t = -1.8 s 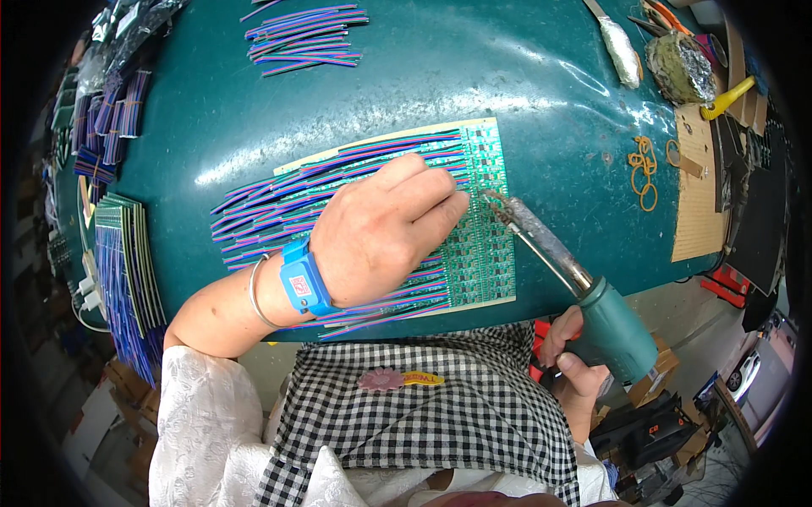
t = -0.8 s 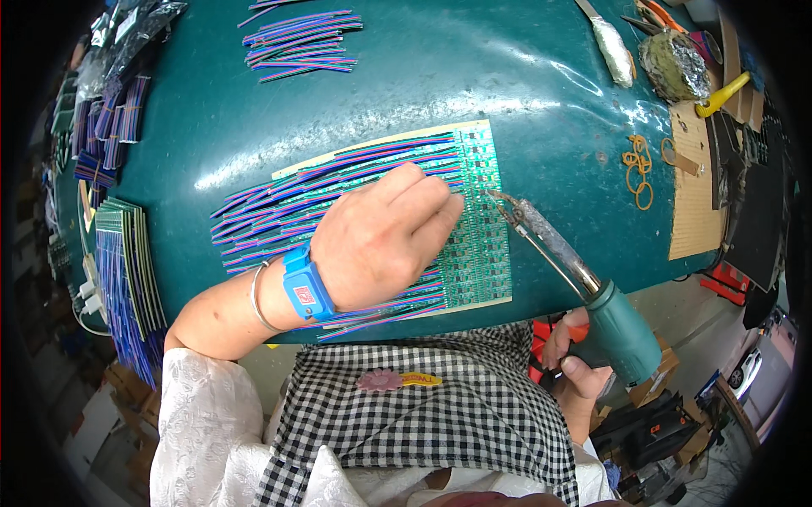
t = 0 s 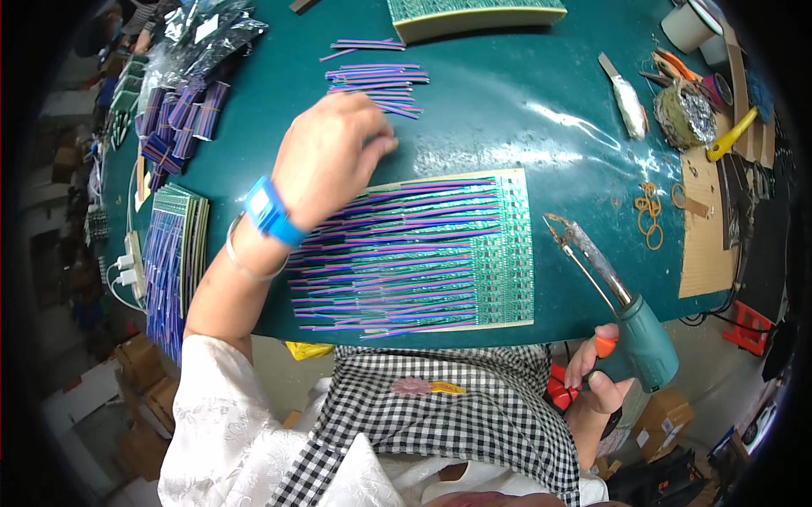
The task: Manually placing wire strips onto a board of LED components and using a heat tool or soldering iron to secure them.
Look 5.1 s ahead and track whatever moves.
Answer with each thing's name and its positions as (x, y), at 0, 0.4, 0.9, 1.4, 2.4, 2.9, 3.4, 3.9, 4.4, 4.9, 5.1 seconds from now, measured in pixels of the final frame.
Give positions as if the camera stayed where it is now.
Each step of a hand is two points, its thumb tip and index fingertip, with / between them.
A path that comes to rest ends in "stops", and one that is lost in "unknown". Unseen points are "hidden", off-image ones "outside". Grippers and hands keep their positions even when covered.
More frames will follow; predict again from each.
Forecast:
green soldering gun: (633, 311) (634, 311) (631, 314) (628, 312) (596, 329) (588, 329) (602, 330) (590, 331) (600, 332) (606, 331) (597, 335)
blue multicolored wire strip: hidden (417, 108) (454, 136) (446, 124) (496, 232) stops
left hand: (383, 142)/(382, 134) (405, 107)/(400, 100) (433, 135)/(435, 118) (431, 119)/(440, 107) (462, 257)/(493, 239) (463, 262)/(492, 239) (472, 262)/(492, 239) (472, 266)/(491, 243) stops
right hand: (594, 375)/(602, 321) (593, 377)/(602, 321) (592, 378)/(601, 324) (590, 377)/(599, 322) (558, 388)/(570, 340) (549, 384)/(556, 354) (560, 385)/(573, 341) (552, 383)/(559, 367) (561, 385)/(569, 352) (566, 385)/(573, 364) (560, 387)/(566, 363)

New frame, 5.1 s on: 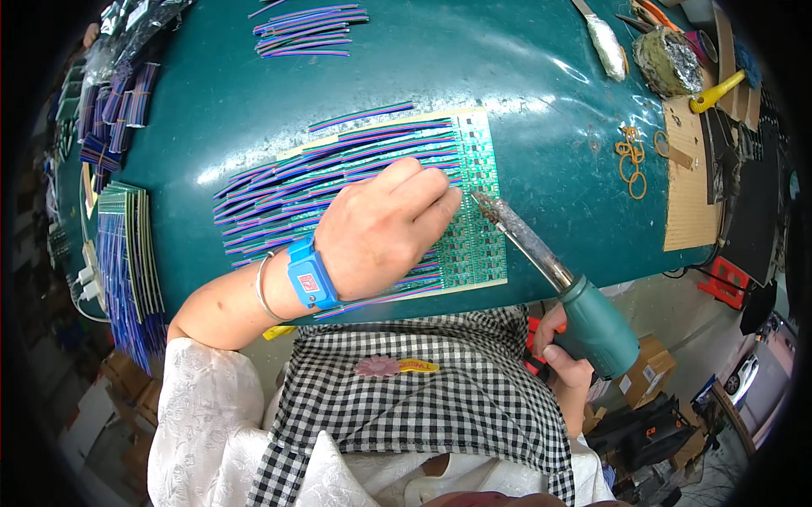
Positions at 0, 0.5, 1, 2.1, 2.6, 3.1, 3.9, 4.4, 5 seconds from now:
green soldering gun: (577, 292) (566, 294) (592, 289) (604, 292) (580, 300) (574, 298) stops
blue multicolored wire strip: (360, 115) (360, 115) (360, 115) (456, 201) stops
left hand: (425, 226)/(450, 195) (421, 223)/(450, 195) (420, 225)/(450, 198) (432, 209)/(446, 194) (419, 220)/(451, 205) (423, 225)/(454, 204) (419, 228)/(449, 206) stops
right hand: (542, 350)/(546, 323) (533, 344)/(543, 318) (551, 356)/(556, 294) (565, 358)/(572, 297) (545, 361)/(550, 310) (537, 356)/(544, 315) (535, 356)/(549, 315) (527, 352)/(543, 318) (534, 357)/(546, 318)

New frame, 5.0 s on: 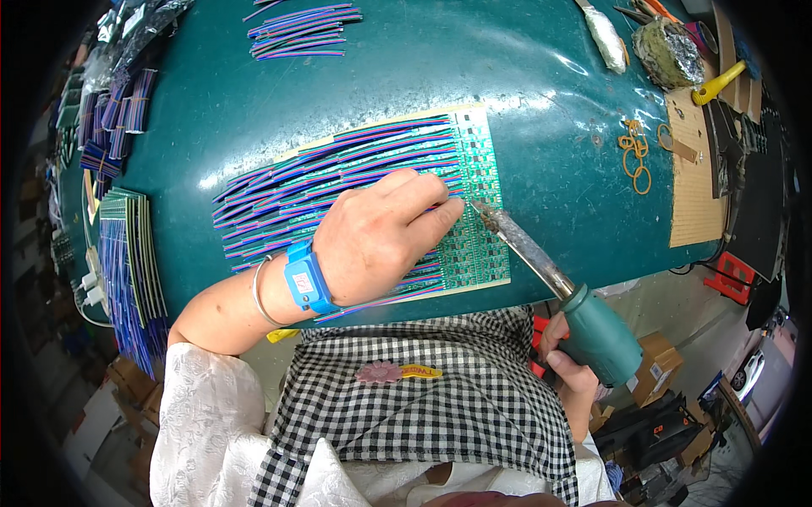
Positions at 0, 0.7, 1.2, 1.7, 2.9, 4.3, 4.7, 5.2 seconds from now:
green soldering gun: (579, 302) (582, 304) (585, 306) (576, 300) (599, 296) (665, 247) (585, 315) (573, 312)
blue multicolored wire strip: (457, 196) (457, 198) (458, 200) (458, 199) (458, 200) (410, 207) hidden hidden
blue multicolored wire strip: hidden hidden hidden hidden hidden (343, 66) (460, 203) (461, 207)
left hand: (423, 231)/(452, 206) (423, 236)/(451, 208) (423, 237)/(451, 210) (424, 238)/(453, 208) (424, 239)/(453, 209) (331, 64)/(320, 59) (431, 229)/(461, 214) (430, 228)/(457, 217)
right hand: (540, 358)/(552, 318) (547, 354)/(560, 324) (545, 356)/(560, 320) (542, 355)/(554, 312) (562, 361)/(569, 305) (611, 320)/(634, 257) (548, 370)/(556, 321) (535, 359)/(541, 346)

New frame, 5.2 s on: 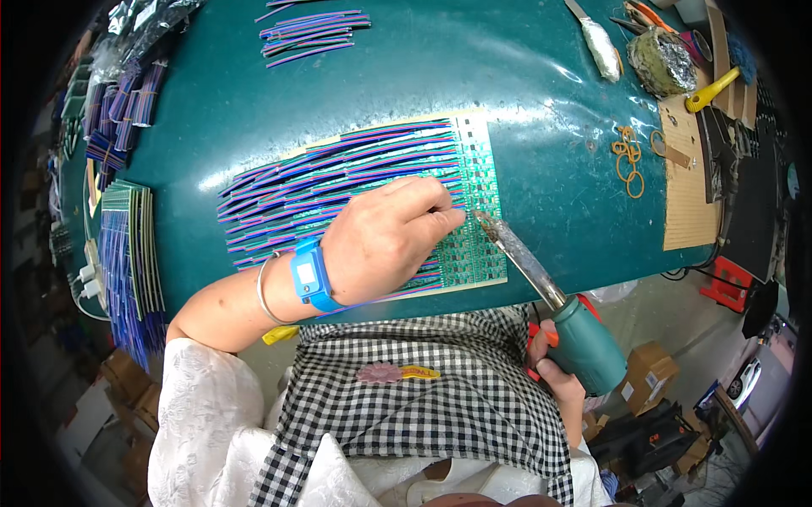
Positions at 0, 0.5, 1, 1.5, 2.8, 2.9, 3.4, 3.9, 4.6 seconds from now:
green soldering gun: (568, 313) (566, 310) (578, 309) (584, 308) (574, 310) (576, 309) (579, 309) stops
right hand: (530, 359)/(537, 347) (525, 355)/(531, 339) (541, 362)/(547, 318) (545, 362)/(552, 325) (540, 360)/(544, 337) (540, 359)/(546, 341) (543, 363)/(549, 317) stops

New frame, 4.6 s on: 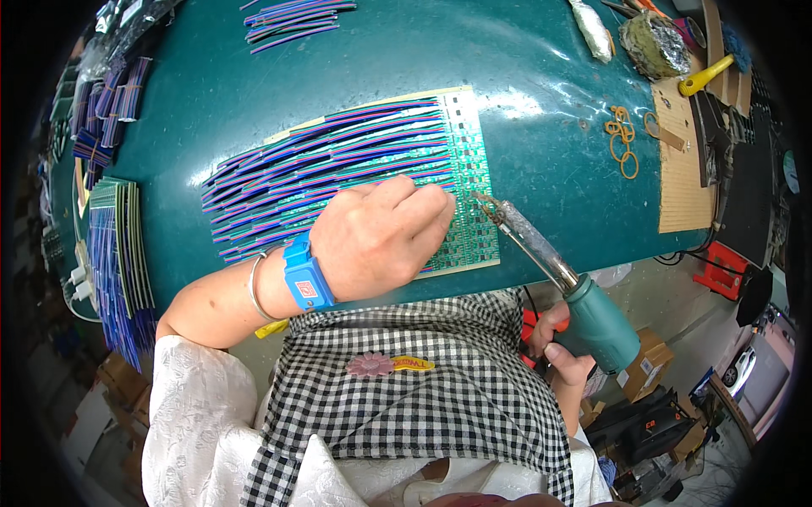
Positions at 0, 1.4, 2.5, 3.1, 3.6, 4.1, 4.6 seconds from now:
green soldering gun: (581, 292) (611, 277) (592, 307) (570, 301) (566, 298) (572, 300) (579, 299)
blue multicolored wire strip: (452, 194) (404, 203) stops
blue multicolored wire strip: hidden (321, 31) (448, 198) stops
left hand: (421, 231)/(452, 198) (308, 37)/(302, 30) (416, 221)/(449, 208) (414, 229)/(448, 210) (427, 240)/(446, 210) (416, 234)/(447, 212) (414, 233)/(450, 211)
right hand: (545, 350)/(549, 304) (567, 342)/(579, 286) (552, 369)/(563, 306) (532, 359)/(540, 315) (525, 347)/(533, 338) (533, 352)/(539, 319) (540, 353)/(545, 323)

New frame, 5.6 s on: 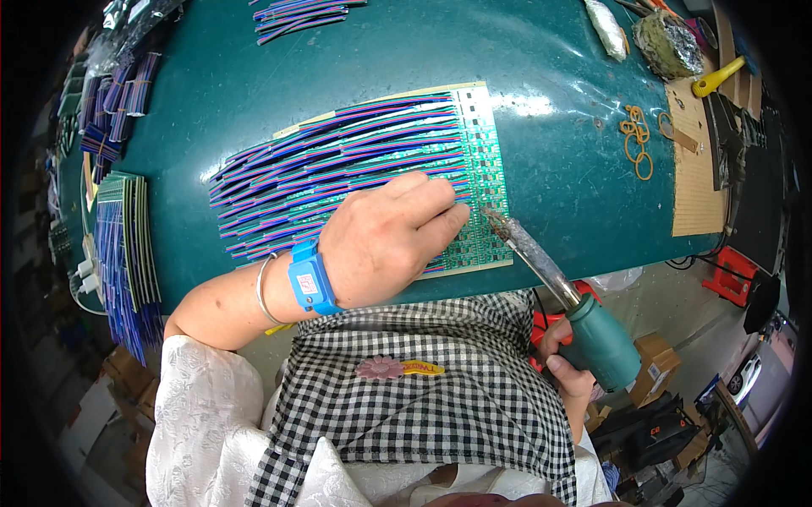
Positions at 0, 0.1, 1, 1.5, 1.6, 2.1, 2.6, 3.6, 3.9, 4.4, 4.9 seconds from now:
green soldering gun: (584, 311) (580, 311) (606, 301) (621, 286) (618, 286) (614, 288) (592, 323) (574, 319) (579, 320) (567, 323) (576, 322)
blue multicolored wire strip: (463, 200) (463, 201) (462, 203) (417, 214) (417, 214) (417, 214) hidden hidden hidden hidden hidden
blue multicolored wire strip: hidden hidden hidden hidden hidden (355, 38) (462, 215) stops
left hand: (425, 234)/(459, 212) (423, 234)/(457, 211) (423, 239)/(460, 215) (326, 45)/(325, 37) (319, 29)/(313, 22) (338, 31)/(329, 24) (424, 244)/(461, 224) (432, 247)/(464, 222) (431, 247)/(464, 220) (429, 252)/(462, 223) (428, 257)/(462, 224)
right hand: (543, 359)/(549, 334) (540, 356)/(546, 342) (564, 362)/(574, 304) (576, 348)/(590, 292) (575, 349)/(589, 292) (571, 349)/(584, 295) (550, 378)/(562, 326) (532, 367)/(545, 348) (540, 368)/(556, 331) (528, 360)/(547, 344) (539, 364)/(550, 352)

